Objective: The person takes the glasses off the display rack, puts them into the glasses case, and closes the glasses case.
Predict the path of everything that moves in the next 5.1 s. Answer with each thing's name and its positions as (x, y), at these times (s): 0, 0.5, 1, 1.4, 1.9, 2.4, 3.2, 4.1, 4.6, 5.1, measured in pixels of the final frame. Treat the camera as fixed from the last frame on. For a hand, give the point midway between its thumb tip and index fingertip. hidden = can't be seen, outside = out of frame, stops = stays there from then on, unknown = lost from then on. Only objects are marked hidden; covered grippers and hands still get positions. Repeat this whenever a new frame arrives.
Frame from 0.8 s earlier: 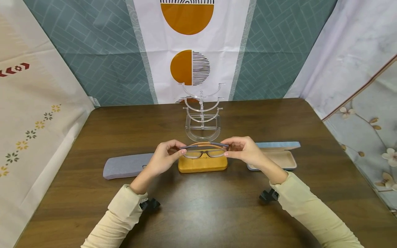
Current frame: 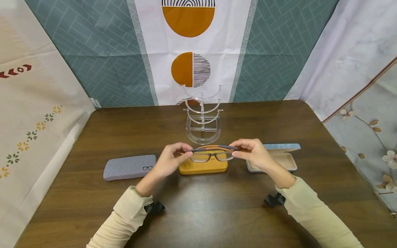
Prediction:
dark-framed glasses with orange temples: (212, 154) (219, 156) (229, 157) (237, 159) (245, 159) (255, 158) (267, 159) (272, 160) stops
left hand: (191, 153) (197, 155) (207, 158) (216, 159) (224, 158) (234, 157) (245, 158) (250, 158) (250, 159) (247, 161)
right hand: (229, 151) (237, 153) (246, 156) (254, 157) (262, 157) (271, 156) (284, 155) (287, 158) stops

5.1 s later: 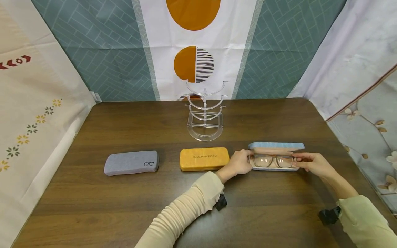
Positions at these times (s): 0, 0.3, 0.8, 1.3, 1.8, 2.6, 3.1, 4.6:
left hand: (249, 159) (250, 158) (250, 146) (257, 142) (259, 144) (259, 149) (260, 151) (255, 158)
right hand: (292, 158) (295, 158) (303, 148) (295, 140) (294, 144) (295, 148) (296, 149) (295, 159)

